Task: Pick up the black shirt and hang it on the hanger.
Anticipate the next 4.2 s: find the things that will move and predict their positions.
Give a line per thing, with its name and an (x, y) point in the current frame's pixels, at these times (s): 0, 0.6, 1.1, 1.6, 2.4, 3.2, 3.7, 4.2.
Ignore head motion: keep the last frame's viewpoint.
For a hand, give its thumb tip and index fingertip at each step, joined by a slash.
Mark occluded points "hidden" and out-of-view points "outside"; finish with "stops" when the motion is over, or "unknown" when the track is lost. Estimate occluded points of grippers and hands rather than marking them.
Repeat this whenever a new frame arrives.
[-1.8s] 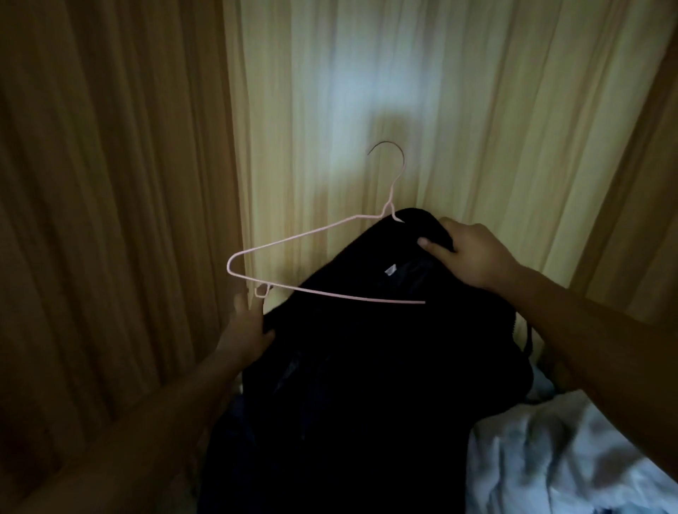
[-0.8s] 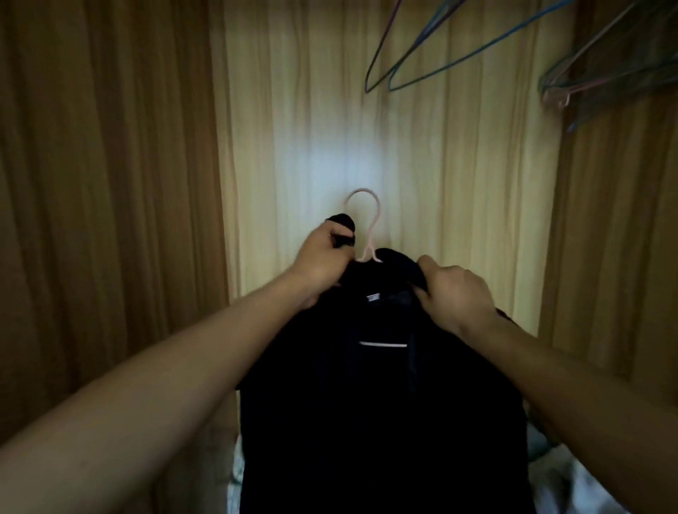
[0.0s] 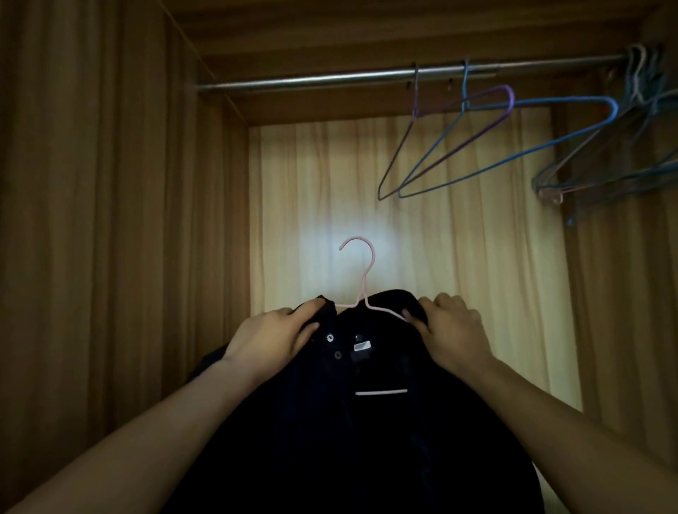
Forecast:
black shirt: (355, 424) (308, 373) (286, 333) (254, 279) (226, 248) (204, 260) (170, 304) (214, 343)
pink hanger: (367, 313) (342, 258) (328, 221) (304, 165) (262, 113) (269, 108) (269, 108) hidden
left hand: (319, 322)/(325, 295) (289, 258)/(285, 250) (299, 248)/(311, 211) (235, 153)/(273, 128) (216, 95)/(232, 90) (266, 169)/(289, 159) (294, 292)/(293, 264) (383, 464)/(365, 457)
right hand: (405, 312)/(421, 317) (360, 289)/(351, 297) (349, 262)/(355, 261) (335, 203)/(325, 206) (288, 157)/(285, 157) (283, 233)/(277, 220) (302, 295)/(309, 278) (460, 468)/(462, 442)

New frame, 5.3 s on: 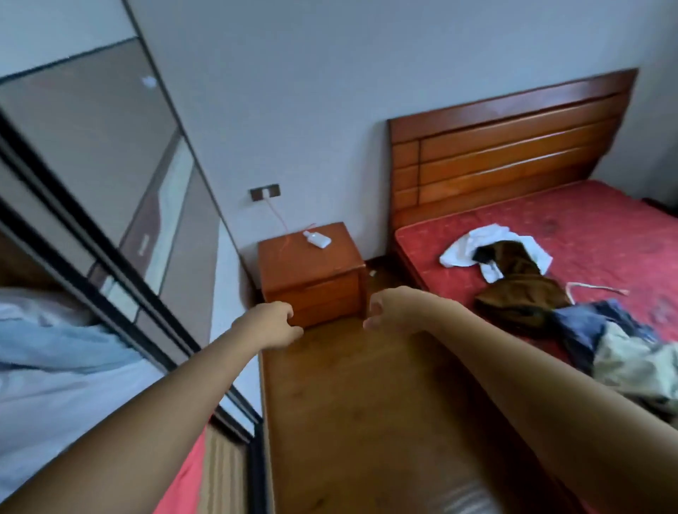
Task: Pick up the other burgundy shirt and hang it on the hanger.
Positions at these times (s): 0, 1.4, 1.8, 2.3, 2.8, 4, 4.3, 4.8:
left hand: (303, 329)/(291, 322) outside outside outside outside outside outside outside
right hand: (364, 324)/(372, 315) outside outside outside outside unknown

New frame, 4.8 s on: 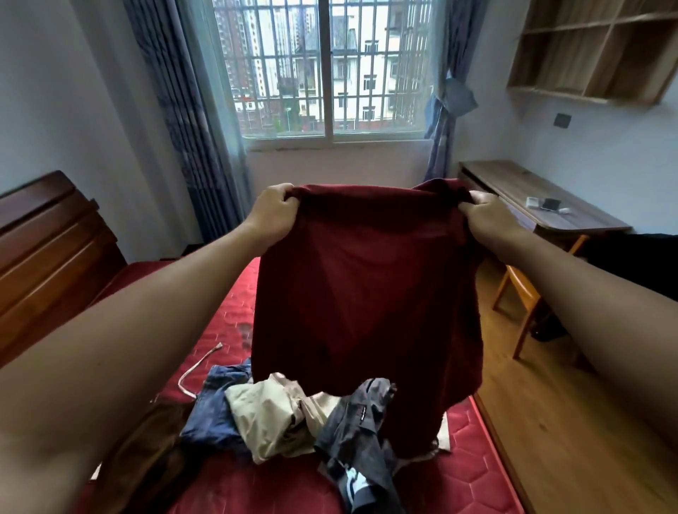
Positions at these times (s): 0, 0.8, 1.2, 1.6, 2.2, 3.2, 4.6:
burgundy shirt: (369, 297) (387, 270) (368, 315) (355, 305) (369, 279) (372, 327) (254, 355)
left hand: (293, 201)/(304, 208) (363, 297)/(362, 272) (313, 212)/(318, 209) (320, 186)/(344, 177) (344, 260)/(353, 259) (386, 292)/(386, 278) (64, 336)/(73, 317)
right hand: (456, 203)/(450, 213) (411, 130)/(385, 143) (445, 217)/(436, 221) (343, 238)/(343, 176) (387, 174)/(374, 158) (376, 177)/(364, 181) (253, 227)/(261, 221)

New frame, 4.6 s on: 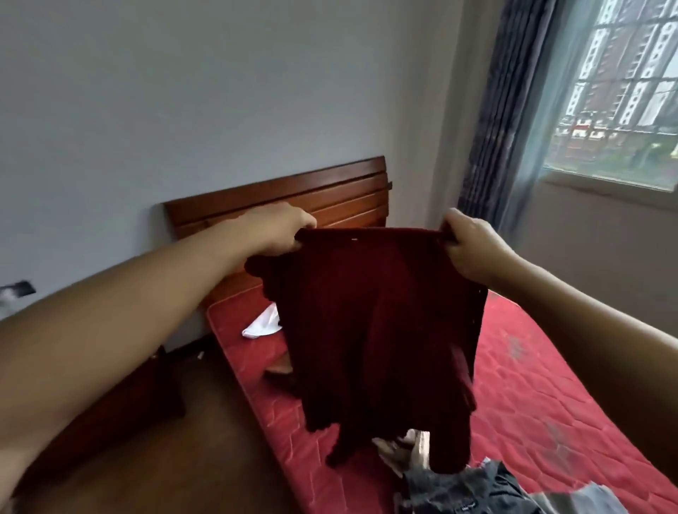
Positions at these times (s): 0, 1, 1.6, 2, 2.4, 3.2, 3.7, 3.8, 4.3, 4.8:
burgundy shirt: (376, 334) (10, 416) outside outside hidden hidden hidden hidden hidden hidden
left hand: (299, 245)/(308, 238) outside outside unknown
right hand: (443, 242)/(449, 240) (69, 264)/(64, 247) outside outside unknown

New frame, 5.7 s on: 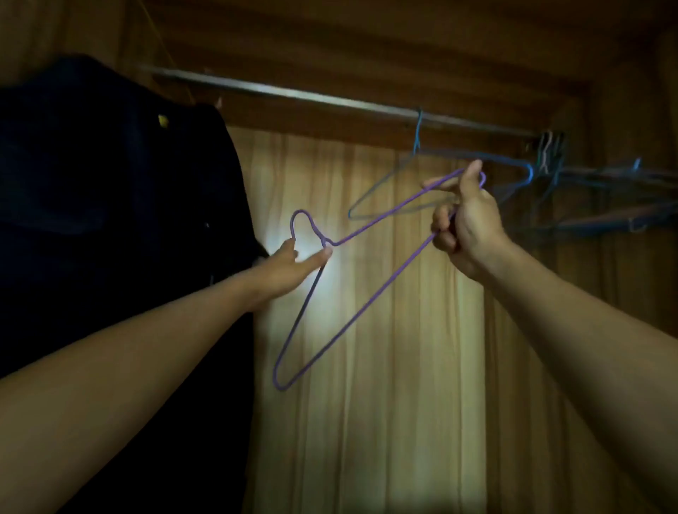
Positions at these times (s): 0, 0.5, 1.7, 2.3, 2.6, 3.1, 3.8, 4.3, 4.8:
purple hanger: (355, 270) (326, 473) outside outside outside (295, 494) outside outside outside
left hand: (330, 246)/(298, 244) (346, 432)/(342, 441) (371, 501)/(378, 497) (320, 511)/outside (311, 507)/outside (322, 467)/(328, 475) (318, 504)/outside (302, 488)/(308, 496) (334, 494)/(337, 502)
right hand: (479, 164)/(430, 186) (410, 472)/(408, 487) (463, 447)/(448, 447) outside outside (502, 451)/(492, 468) outside outside outside

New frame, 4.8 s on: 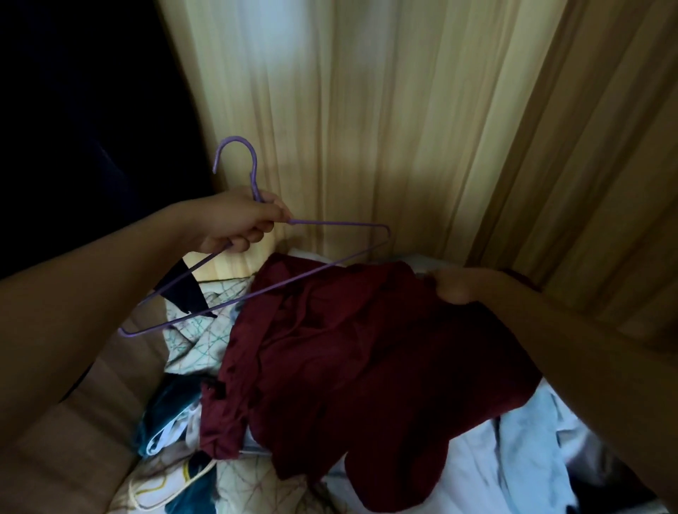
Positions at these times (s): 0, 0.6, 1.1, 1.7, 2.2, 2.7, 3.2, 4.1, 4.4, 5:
burgundy shirt: (371, 366) (385, 336) (387, 330) (394, 358) (382, 375) (371, 376) (370, 376) (398, 357) (376, 359) (393, 360)
purple hanger: (260, 252) (268, 200) (267, 156) (258, 150) (332, 224) (319, 220) (320, 237) (206, 152) (280, 209) (322, 232)
left hand: (286, 217)/(291, 225) (296, 152)/(305, 159) (313, 93)/(334, 100) (303, 80)/(328, 86) (389, 173)/(404, 156) (369, 191)/(360, 202) (371, 210)/(348, 220) (242, 93)/(285, 106) (325, 154)/(359, 158) (370, 168)/(411, 155)
right hand: (420, 290)/(419, 297) (470, 111)/(471, 125) outside/(496, 4) outside/(554, 46) (437, 56)/(436, 96) (484, 215)/(487, 239) (511, 130)/(503, 159) (563, 93)/(559, 110) (519, 45)/(493, 77) (543, 15)/(501, 68)

